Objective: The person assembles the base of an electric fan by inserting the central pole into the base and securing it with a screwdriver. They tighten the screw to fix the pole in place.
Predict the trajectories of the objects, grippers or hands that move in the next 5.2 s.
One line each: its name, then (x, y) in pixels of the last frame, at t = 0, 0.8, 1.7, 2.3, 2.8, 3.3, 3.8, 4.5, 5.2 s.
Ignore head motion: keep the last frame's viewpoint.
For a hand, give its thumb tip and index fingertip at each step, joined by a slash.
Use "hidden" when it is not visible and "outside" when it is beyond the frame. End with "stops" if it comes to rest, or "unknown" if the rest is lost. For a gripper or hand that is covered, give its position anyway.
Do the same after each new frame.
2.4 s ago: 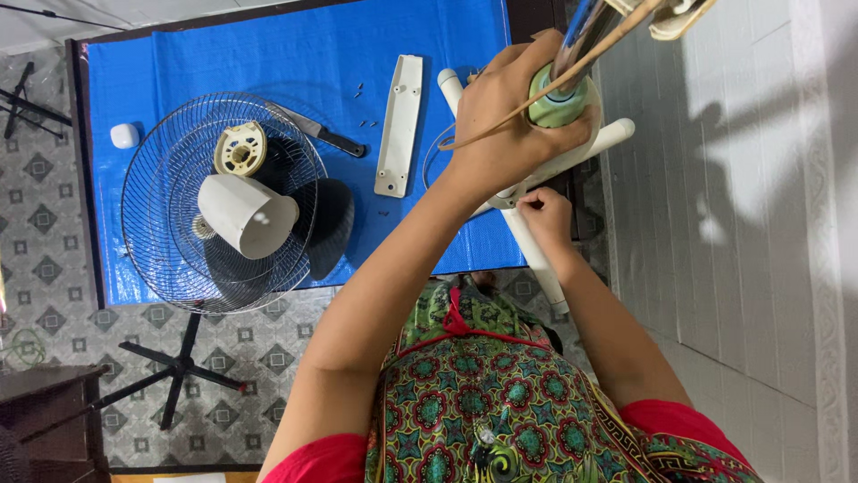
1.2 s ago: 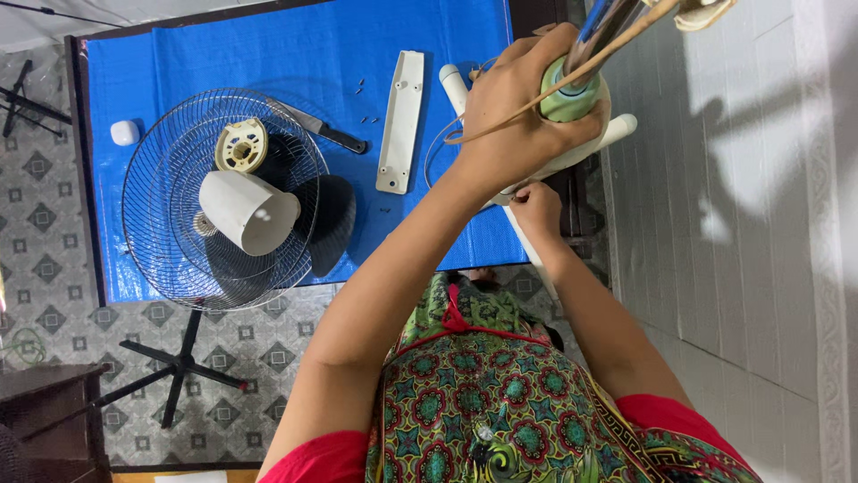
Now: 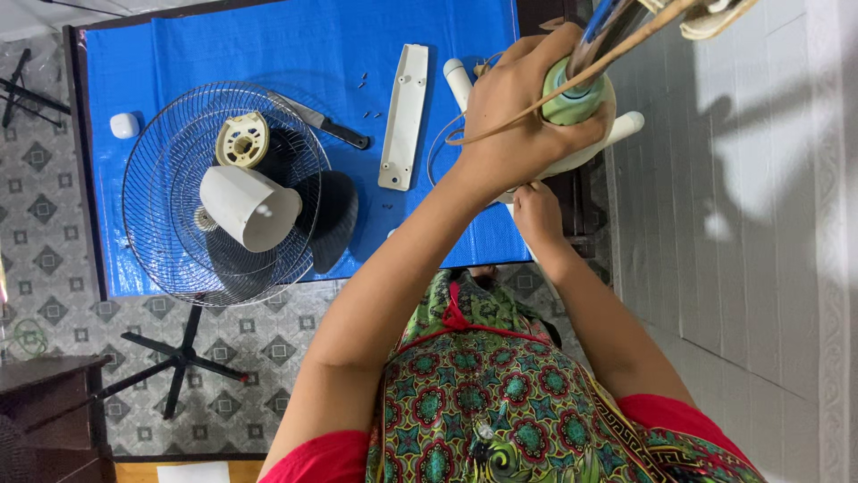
right hand: (517, 196)/(519, 197) (509, 200)/(517, 200) (516, 198)/(519, 195) (515, 199)/(520, 193) (516, 193)/(520, 187) (516, 189)/(518, 185) (512, 191)/(520, 188) (527, 180)/(530, 177) (518, 190)/(521, 180)

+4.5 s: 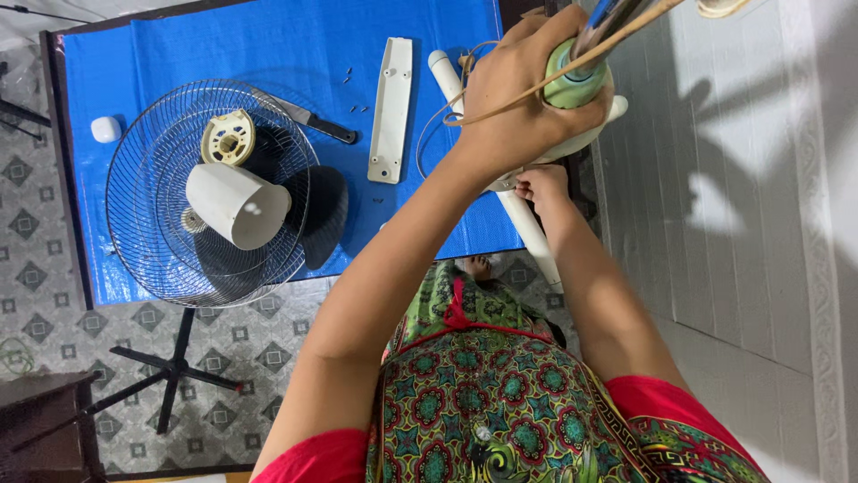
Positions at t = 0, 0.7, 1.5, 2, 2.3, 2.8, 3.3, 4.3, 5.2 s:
fan pole with green collar: (575, 76) (575, 76) (596, 53) (595, 63) (591, 66) (582, 63) (580, 56) (572, 61) (556, 60)
left hand: (608, 95)/(588, 36) (606, 96)/(589, 31) (621, 76)/(608, 19) (621, 85)/(613, 29) (619, 85)/(609, 26) (611, 84)/(598, 26) (616, 78)/(602, 22) (599, 95)/(596, 1) (582, 98)/(569, 26)
right hand: (518, 173)/(521, 170) (509, 183)/(511, 173) (507, 179)/(514, 177) (504, 182)/(512, 185) (527, 190)/(523, 192) outside outside (511, 162)/(510, 164) (524, 172)/(526, 166)

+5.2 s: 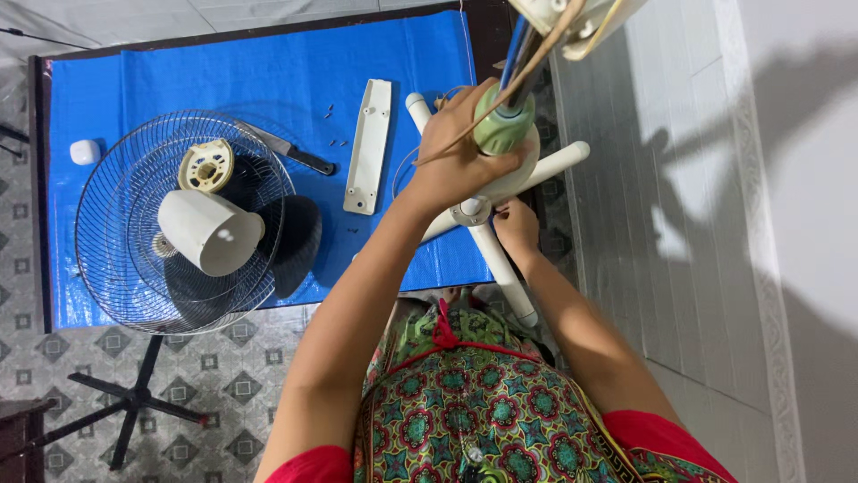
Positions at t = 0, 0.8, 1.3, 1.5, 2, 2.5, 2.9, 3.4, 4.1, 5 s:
left hand: (527, 154)/(511, 95) (532, 156)/(516, 101) (532, 153)/(518, 95) (533, 155)/(519, 99) (534, 161)/(521, 99) (538, 159)/(523, 102) (536, 162)/(521, 111) (533, 162)/(518, 110) (531, 160)/(518, 100) (533, 157)/(518, 91)
right hand: (498, 211)/(500, 205) (505, 210)/(509, 209) (489, 218)/(492, 219) (490, 216)/(495, 218) (490, 218)/(495, 220) (506, 214)/(504, 221) (517, 230)/(514, 229) (508, 238)/(508, 238) (492, 223)/(496, 220) (487, 220)/(489, 217)

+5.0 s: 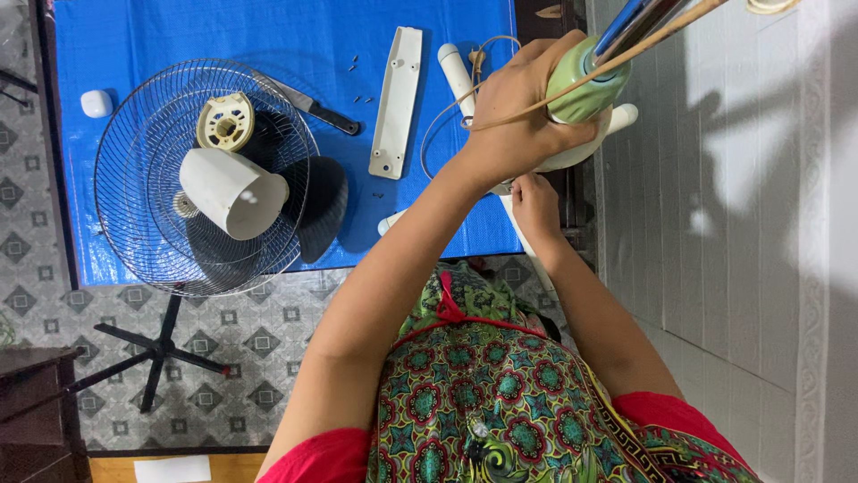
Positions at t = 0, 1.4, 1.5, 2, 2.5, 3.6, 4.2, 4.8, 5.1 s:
black-handled screwdriver: hidden (569, 211) (584, 201) (548, 208) (540, 201) (527, 204) (525, 196) (521, 199) (528, 192)
left hand: (600, 119)/(593, 39) (605, 123)/(598, 55) (605, 123)/(598, 59) (606, 124)/(599, 62) (605, 126)/(597, 60) (605, 128)/(599, 57) (601, 126)/(598, 49) stops
right hand: (515, 187)/(518, 183) (569, 219)/(575, 206) (580, 209)/(590, 196) (558, 208)/(564, 206) (556, 210)/(556, 202) (536, 208)/(537, 207) (528, 204)/(534, 169) (530, 204)/(534, 183) (531, 203)/(548, 197)

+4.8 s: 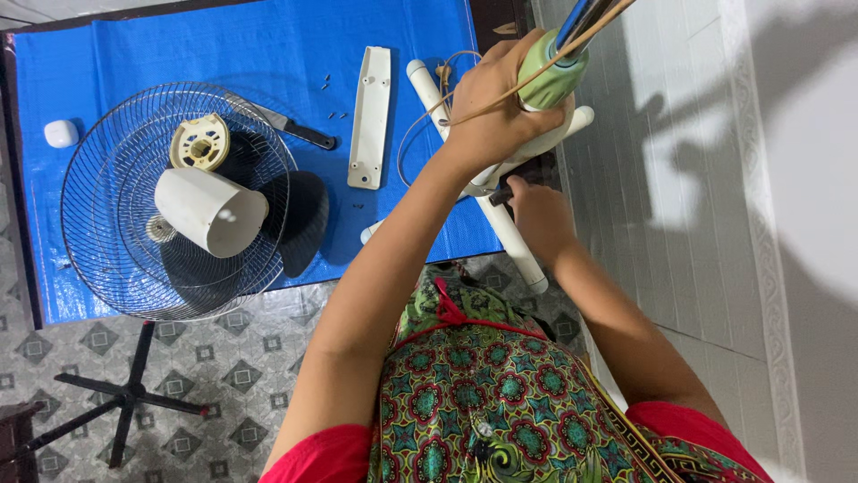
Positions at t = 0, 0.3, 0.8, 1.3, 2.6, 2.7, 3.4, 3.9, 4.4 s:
black-handled screwdriver: (500, 196) (506, 189) (514, 182) (507, 188) (501, 196) (506, 187) (516, 188) (502, 190) (508, 194)
left hand: (564, 108)/(554, 41) (566, 107)/(557, 43) (561, 112)/(553, 40) (563, 110)/(557, 42) (557, 109)/(547, 54) (557, 111)/(547, 58) (557, 112)/(549, 63) (557, 109)/(551, 52) (556, 106)/(547, 62)
right hand: (509, 200)/(511, 180) (509, 199)/(524, 191) (521, 182)/(515, 172) (498, 199)/(520, 197) (504, 176)/(510, 171) (524, 179)/(516, 172) (504, 197)/(524, 166) (511, 197)/(525, 189) (495, 197)/(505, 190)

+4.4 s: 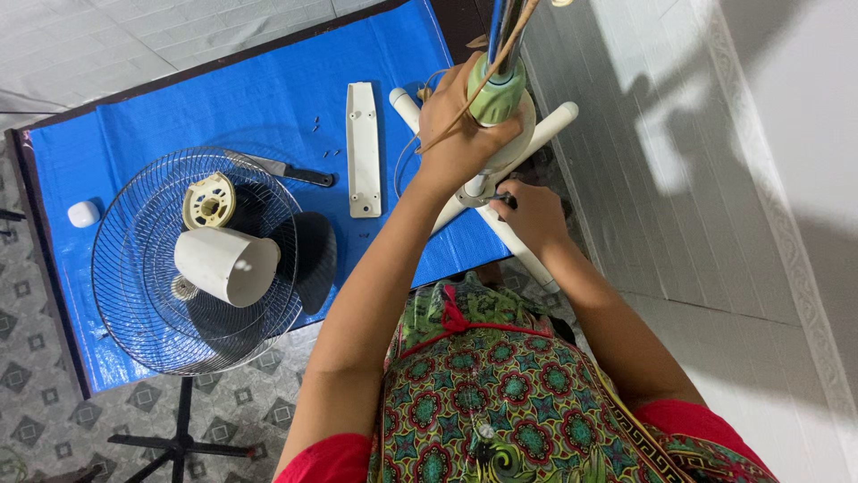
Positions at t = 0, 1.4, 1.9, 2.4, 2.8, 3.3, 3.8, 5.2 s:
right hand: (492, 204)/(501, 196) (502, 186)/(509, 174) (509, 204)/(530, 208) (511, 193)/(513, 173) (494, 197)/(507, 187) (498, 195)/(496, 175) (495, 200)/(508, 187) (490, 205)/(499, 181)

